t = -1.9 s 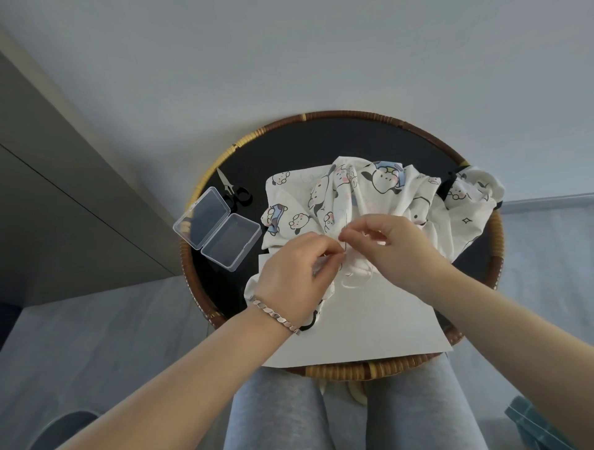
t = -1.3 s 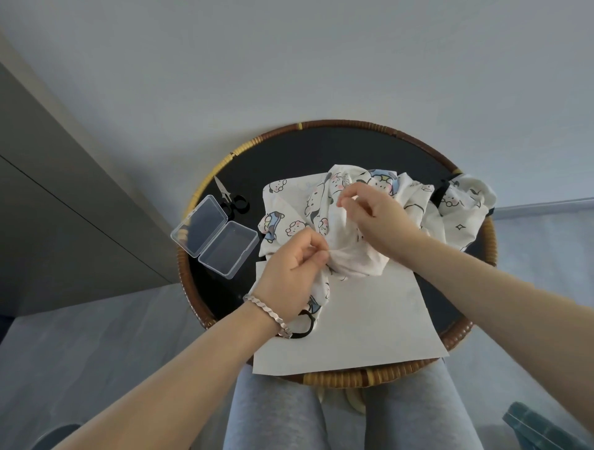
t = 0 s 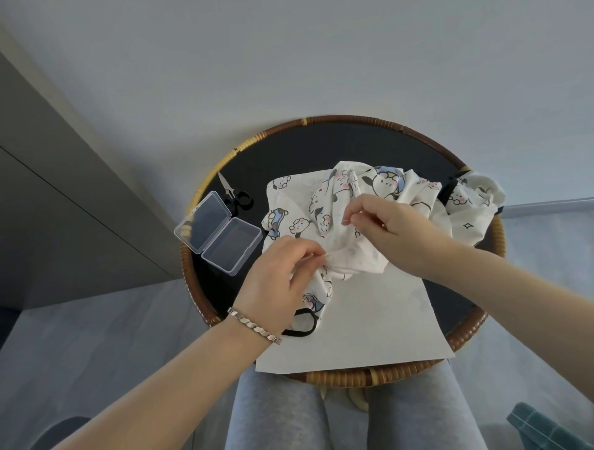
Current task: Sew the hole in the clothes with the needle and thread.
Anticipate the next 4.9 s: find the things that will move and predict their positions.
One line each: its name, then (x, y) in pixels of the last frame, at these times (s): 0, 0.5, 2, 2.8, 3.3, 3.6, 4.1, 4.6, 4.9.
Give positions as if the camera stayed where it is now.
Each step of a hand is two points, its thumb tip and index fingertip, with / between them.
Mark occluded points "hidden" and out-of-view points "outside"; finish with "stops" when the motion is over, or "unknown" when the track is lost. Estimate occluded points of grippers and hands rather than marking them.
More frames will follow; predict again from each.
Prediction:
white cartoon-print garment: (357, 212) (357, 197) (358, 213) (360, 215) (360, 213) (360, 207) (361, 214) stops
sewing needle with white thread: (348, 221) (327, 239) (337, 248) (327, 249) (336, 236) (337, 218) (365, 237) (331, 267) (342, 260)
left hand: (323, 252)/(322, 255) (308, 260)/(310, 256) (332, 247)/(334, 247) (336, 260)/(334, 263) (347, 252)/(336, 259) (323, 252)/(324, 257) (305, 235)/(300, 239) (319, 238)/(309, 242) (330, 247)/(319, 250)
right hand: (352, 213)/(342, 226) (332, 228)/(322, 237) (340, 248)/(332, 251) (330, 247)/(324, 252) (339, 236)/(329, 236) (344, 222)/(330, 225) (369, 234)/(366, 231) (332, 268)/(335, 275) (344, 259)/(338, 250)

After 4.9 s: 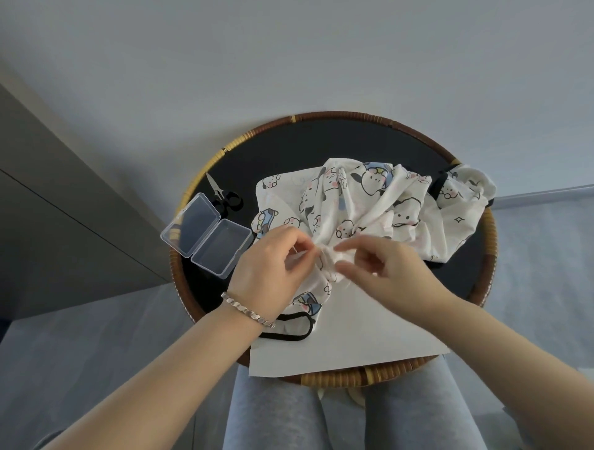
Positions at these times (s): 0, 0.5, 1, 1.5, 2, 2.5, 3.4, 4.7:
sewing needle with white thread: (332, 260) (345, 249) (351, 248) (348, 257) (345, 263) (345, 263) (317, 276) (316, 275)
left hand: (319, 247)/(309, 250) (309, 272)/(307, 256) (311, 275)/(303, 279) (298, 285)/(281, 298) (307, 268)/(324, 262) (317, 272)/(319, 271) (316, 259)/(316, 259) (316, 266)/(320, 269)
right hand: (334, 259)/(329, 250) (342, 248)/(343, 259) (351, 247)/(348, 255) (347, 259)/(347, 265) (345, 263)/(340, 265) (345, 262)/(344, 267) (320, 281)/(307, 281) (322, 294)/(307, 284)

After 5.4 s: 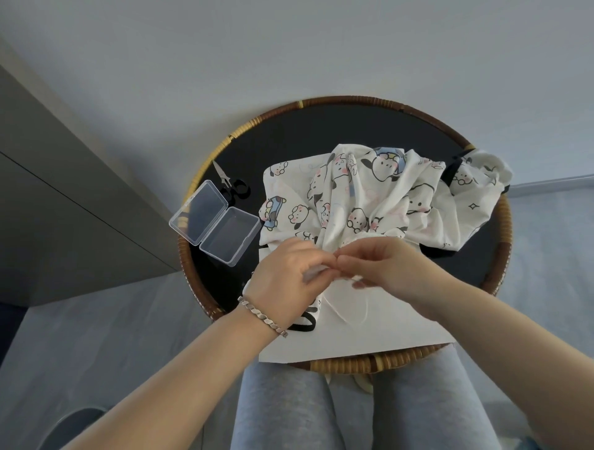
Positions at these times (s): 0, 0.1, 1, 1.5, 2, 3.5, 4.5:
sewing needle with white thread: (336, 258) (339, 252) (371, 170) (364, 176) (332, 235) (326, 239) (344, 225)
left hand: (344, 266)/(341, 268) (342, 263)/(340, 266) (330, 254)/(332, 259) (323, 249)/(329, 251) (312, 242)/(314, 247) (328, 242)/(337, 245) (325, 226)/(326, 240)
right hand: (333, 259)/(326, 263) (338, 245)/(333, 248) (383, 169)/(371, 173) (372, 176)/(363, 174) (340, 232)/(332, 233) (338, 245)/(319, 231) (357, 218)/(338, 223)

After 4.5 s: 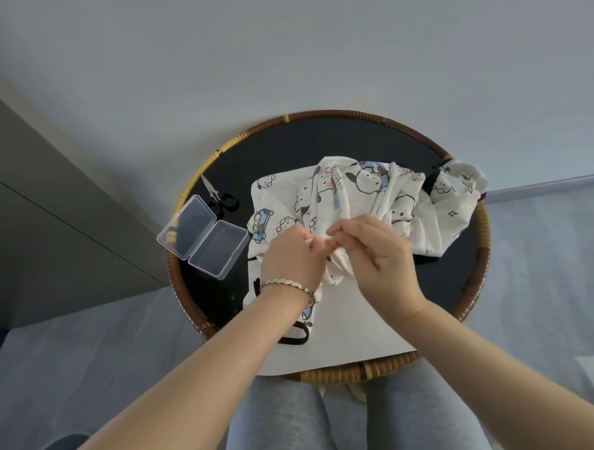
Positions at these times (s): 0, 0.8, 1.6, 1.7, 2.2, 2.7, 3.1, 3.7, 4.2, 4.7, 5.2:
sewing needle with white thread: (328, 236) (312, 244) (339, 270) (338, 283) (329, 266) (337, 269) (333, 267) (325, 273) (324, 277) (322, 276) (308, 289)
left hand: (311, 237)/(312, 251) (308, 238)/(305, 248) (315, 237)/(305, 249) (318, 239)/(310, 249) (306, 285)/(290, 288) (305, 289)/(301, 295) (262, 296)/(244, 312) (321, 287)/(310, 287) (310, 284)/(305, 281) (305, 276)/(308, 280) (305, 275)/(308, 279)
right hand: (340, 229)/(322, 234) (314, 235)/(316, 237) (338, 274)/(338, 282) (332, 281)/(334, 284) (325, 265)/(332, 272) (336, 268)/(339, 272) (332, 264)/(339, 273) (322, 269)/(327, 273) (323, 275)/(329, 279) (335, 271)/(315, 271) (313, 288)/(303, 292)

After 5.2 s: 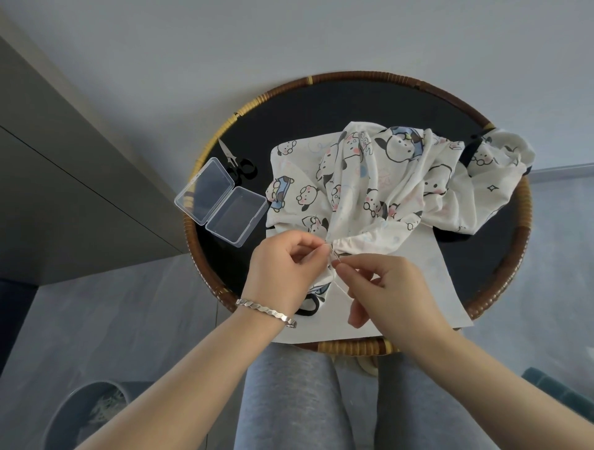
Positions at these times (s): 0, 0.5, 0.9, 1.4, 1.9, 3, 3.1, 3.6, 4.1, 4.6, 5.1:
white cartoon-print garment: (373, 184) (374, 184) (374, 185) (375, 186) (376, 187) (375, 186) (375, 186) (375, 184) (363, 182) (360, 185) (371, 174)
sewing needle with white thread: (332, 259) (334, 258) (337, 263) (341, 267) (340, 267) (339, 259) (336, 257) (340, 251) (368, 177) (360, 179) (361, 202)
left hand: (329, 245)/(332, 249) (332, 251)/(332, 251) (338, 257)/(337, 257) (335, 261)/(332, 263) (332, 256)/(330, 260) (333, 257)/(337, 248) (334, 253)/(336, 247) (340, 250)/(338, 255) (339, 251)/(344, 261) (329, 243)/(336, 249) (335, 238)/(341, 248)
right hand: (337, 258)/(326, 262) (334, 255)/(325, 270) (338, 264)/(335, 277) (344, 272)/(339, 286) (341, 273)/(338, 288) (342, 269)/(330, 267) (341, 277)/(329, 264) (337, 243)/(331, 249) (364, 170)/(368, 172) (358, 177)/(354, 179) (358, 201)/(360, 212)

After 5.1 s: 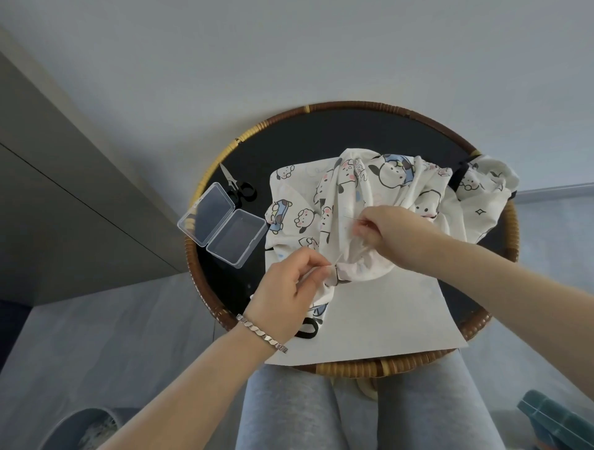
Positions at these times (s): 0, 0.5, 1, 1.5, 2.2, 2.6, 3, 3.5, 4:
sewing needle with white thread: (355, 225) (332, 248) (325, 253) (323, 258) (334, 258) (346, 258) (330, 254) (333, 240) (382, 227)
left hand: (331, 260)/(337, 271) (318, 258)/(318, 261) (315, 257)/(319, 260) (316, 262)/(324, 263) (332, 267)/(337, 271) (334, 258)/(338, 263) (342, 261)/(340, 265) (338, 246)/(334, 250) (311, 237)/(303, 244)
right hand: (353, 224)/(355, 235) (338, 240)/(326, 248) (330, 243)/(319, 253) (328, 248)/(325, 262) (335, 257)/(331, 266) (351, 264)/(336, 266) (339, 260)/(329, 257) (338, 239)/(327, 241) (393, 230)/(379, 228)

